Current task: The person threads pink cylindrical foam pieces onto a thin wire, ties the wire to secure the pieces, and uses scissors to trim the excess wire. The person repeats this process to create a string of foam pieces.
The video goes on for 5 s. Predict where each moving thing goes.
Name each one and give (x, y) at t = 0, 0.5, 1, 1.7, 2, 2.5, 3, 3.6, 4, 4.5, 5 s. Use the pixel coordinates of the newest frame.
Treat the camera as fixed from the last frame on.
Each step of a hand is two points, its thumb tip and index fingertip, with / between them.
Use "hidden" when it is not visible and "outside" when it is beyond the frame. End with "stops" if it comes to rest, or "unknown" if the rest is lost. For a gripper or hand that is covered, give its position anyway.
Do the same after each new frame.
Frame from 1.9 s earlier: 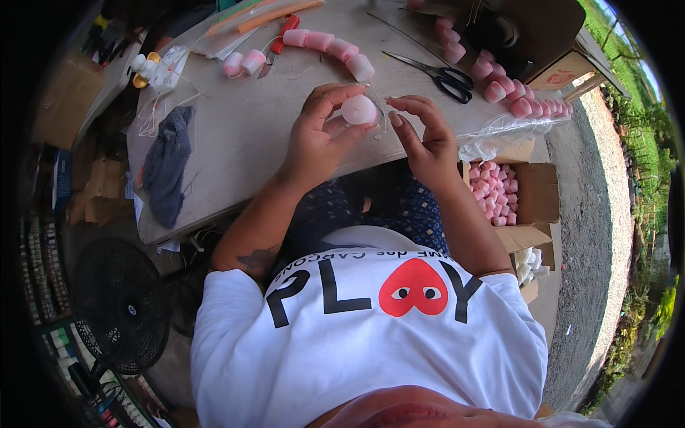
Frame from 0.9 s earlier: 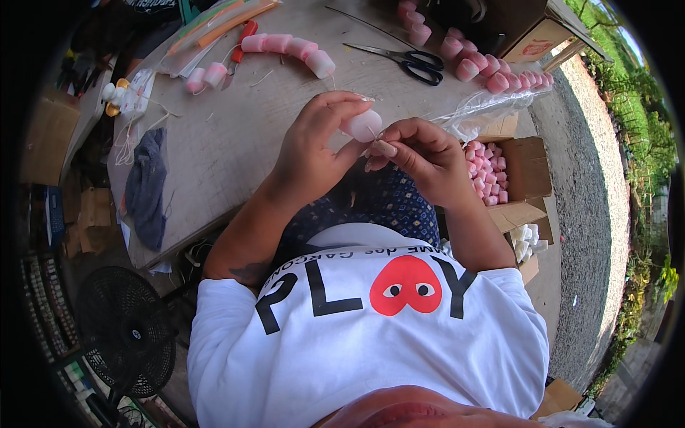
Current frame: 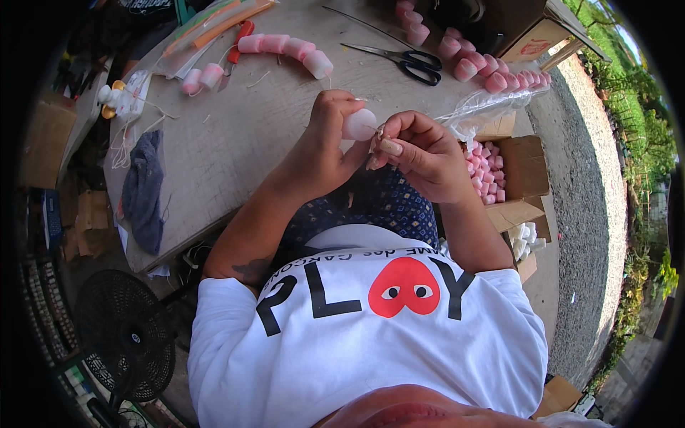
pink foam cylinder: (360, 124) (357, 122) (364, 125) (366, 121) (370, 123) (375, 125) (380, 127) (377, 125) (372, 125) (372, 129) (366, 138)
left hand: (365, 143)/(363, 105) (361, 139)/(360, 102) (371, 140)/(370, 105) (373, 139)/(372, 100) (383, 146)/(376, 101) (385, 146)/(388, 104) (390, 149)/(393, 105) (387, 146)/(390, 105) (387, 148)/(383, 104) (383, 149)/(386, 108) (387, 158)/(377, 121)
right hand: (393, 140)/(384, 134) (393, 145)/(388, 141) (396, 136)/(395, 128) (395, 135)/(394, 125) (394, 132)/(396, 123) (395, 131)/(400, 122) (401, 131)/(403, 121) (398, 127)/(400, 116) (395, 120)/(385, 106) (389, 121)/(378, 107) (372, 138)/(362, 106)

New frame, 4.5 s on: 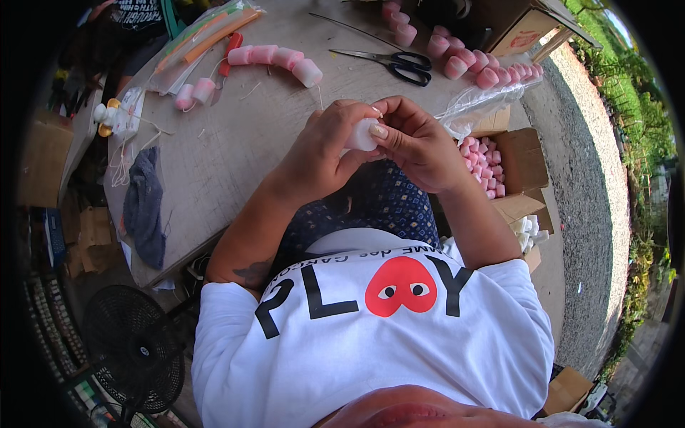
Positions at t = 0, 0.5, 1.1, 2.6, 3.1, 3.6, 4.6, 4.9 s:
pink foam cylinder: (363, 135) (358, 145) (337, 115) (338, 122) (272, 83) (272, 102) (276, 125) (273, 118)
dark-handled scissors: (383, 59) (383, 59) (388, 59) (416, 113) (425, 125) (325, 163) (333, 185) (342, 185)
left hand: (376, 154)/(376, 113) (380, 163)/(368, 127) (363, 130)/(348, 99) (357, 129)/(344, 109) (241, 71)/(281, 60) (231, 102)/(265, 61) (238, 119)/(275, 97) (238, 110)/(269, 94)
right hand: (380, 126)/(368, 113) (364, 143)/(352, 112) (402, 67)/(401, 55) (376, 165)/(375, 122) (407, 201)/(389, 164) (348, 179)/(323, 192) (356, 205)/(339, 214) (368, 209)/(349, 215)

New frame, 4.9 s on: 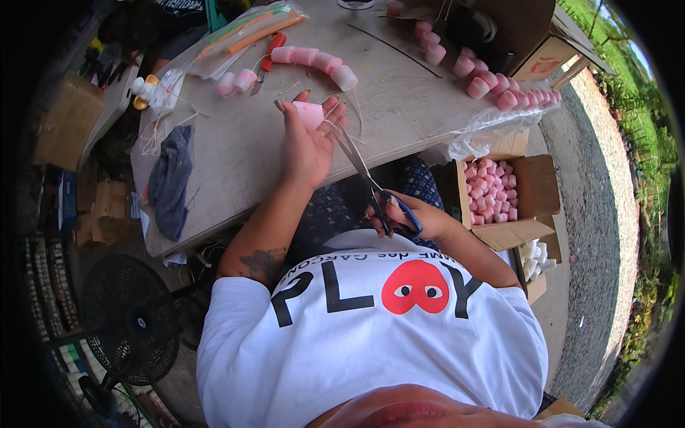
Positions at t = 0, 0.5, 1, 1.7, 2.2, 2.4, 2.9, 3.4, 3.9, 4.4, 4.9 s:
pink foam cylinder: (308, 114) (309, 112) (371, 89) (380, 104) (380, 104) (374, 100) (386, 50) stops
string of pink foam pieces: (305, 56) (305, 56) (305, 56) (306, 56) (279, 64) (276, 69) (286, 77) (292, 76) (290, 77) (288, 77) (279, 80)
dark-handled scissors: (367, 179) (378, 177) (420, 141) (428, 94) (417, 83) (417, 81) (417, 81) (422, 78) (427, 84) hidden hidden
red utility knife: (268, 60) (268, 60) (268, 60) (268, 60) (268, 60) (268, 60) (268, 60) (268, 60) (268, 60) (268, 60) (253, 66)
left hand: (280, 101)/(308, 92) (278, 100)/(312, 97) (384, 93)/(369, 78) (237, 111)/(231, 84) (240, 143)/(230, 125) (275, 159)/(262, 138) (328, 165)/(306, 133) (343, 160)/(336, 120) (344, 154)/(336, 117) (337, 156)/(331, 117) (338, 155)/(332, 119)
right hand: (388, 205)/(368, 213) (402, 203)/(375, 210) (440, 169)/(411, 171) (432, 125)/(449, 113) (419, 104)/(432, 80) (375, 123)/(362, 104) (355, 147)/(348, 124) (439, 80)/(440, 69) (439, 120)/(451, 92) (369, 82)/(366, 54) (258, 62)/(253, 52)

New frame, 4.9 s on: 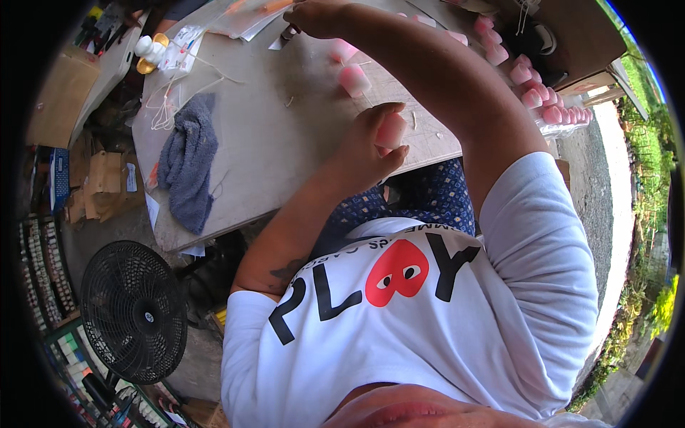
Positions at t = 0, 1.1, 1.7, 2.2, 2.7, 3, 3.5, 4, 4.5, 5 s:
string of pink foam pieces: (344, 51) (367, 53) (366, 53) (373, 55) (380, 59) (387, 63) (377, 59) (419, 67) (389, 63) (368, 66)
dark-handled scissors: hidden (512, 116) (512, 116) (505, 119) (449, 187) (440, 185) (462, 124) (452, 102) (443, 103) (441, 100)
red utility knife: (293, 29) (452, 166) (447, 98) (460, 94) stops
left hand: (402, 148)/(398, 106) (414, 171)/(408, 127) (373, 119)/(380, 95) (390, 140)/(390, 95) (379, 153)/(390, 107) (384, 168)/(392, 118) (339, 121)/(330, 93) (429, 165)/(423, 124) (306, 124)/(305, 111) (243, 160)/(253, 160)
right hand: (300, 25)/(294, 14) (434, 167)/(440, 164) (469, 92)/(467, 70) (508, 147)/(517, 126) (449, 205)/(438, 207) (435, 194)/(427, 203) (462, 151)/(475, 132) (433, 190)/(442, 153) (466, 110)/(468, 92) (389, 32)/(392, 15)

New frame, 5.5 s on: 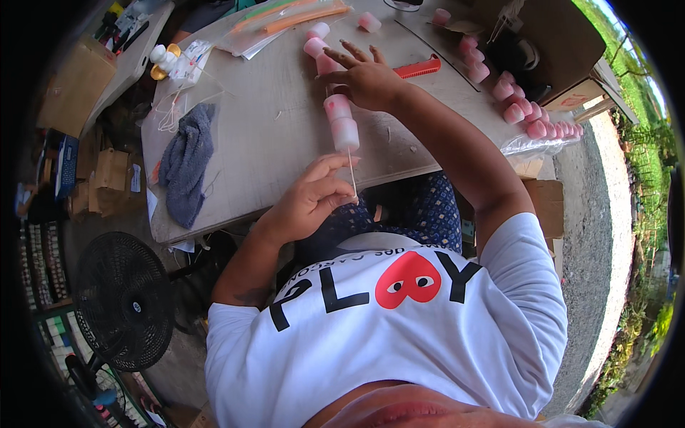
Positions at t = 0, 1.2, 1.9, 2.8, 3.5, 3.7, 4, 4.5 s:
string of pink foam pieces: (333, 80) (351, 78) stops
left hand: (344, 192)/(348, 192) (356, 141)/(368, 117) (419, 184)/(420, 175) (428, 181)/(428, 178) (413, 158)/(426, 155) (414, 159)/(417, 158) (417, 161)/(410, 160) (415, 156)/(404, 158)
right hand: (341, 88)/(322, 80) (431, 185)/(420, 178) (421, 197)/(442, 154) (446, 183)/(447, 175) (421, 179)/(424, 170) (417, 178)/(420, 164) (429, 176)/(416, 171) (423, 177)/(424, 167)

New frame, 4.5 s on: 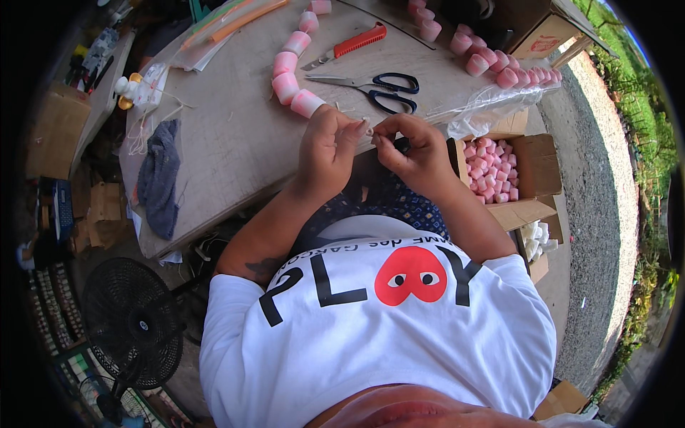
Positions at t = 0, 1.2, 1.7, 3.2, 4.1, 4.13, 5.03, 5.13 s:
left hand: (363, 124)/(354, 129) (315, 152)/(310, 151) (311, 141)/(311, 133) (340, 133)/(346, 132) (322, 159)/(323, 155) (323, 158)/(325, 153) (336, 155)/(336, 139) (336, 153)/(334, 134)
right hand: (378, 144)/(378, 135) (347, 110)/(350, 101) (365, 109)/(363, 104) (354, 139)/(347, 132) (377, 152)/(373, 146) (376, 151)/(372, 147) (373, 150)/(367, 137) (372, 153)/(367, 137)

